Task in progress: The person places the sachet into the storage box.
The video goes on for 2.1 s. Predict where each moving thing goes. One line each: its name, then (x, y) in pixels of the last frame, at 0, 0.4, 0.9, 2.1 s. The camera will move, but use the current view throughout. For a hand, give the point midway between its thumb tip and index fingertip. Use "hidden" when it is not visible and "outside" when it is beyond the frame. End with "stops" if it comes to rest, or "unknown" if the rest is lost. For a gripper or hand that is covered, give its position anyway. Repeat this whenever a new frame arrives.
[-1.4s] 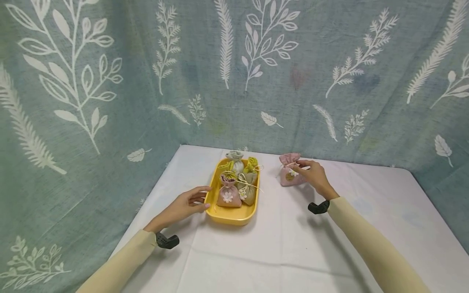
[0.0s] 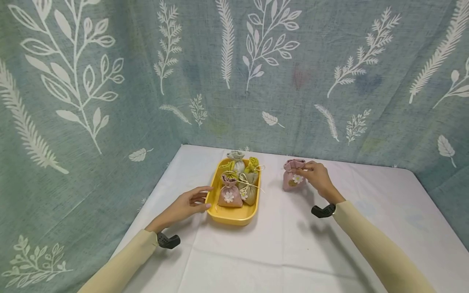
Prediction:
pink drawstring sachet with white flower: (294, 176) (291, 175) (282, 177) (242, 193)
right hand: (286, 172) (283, 173) (279, 176) (234, 191)

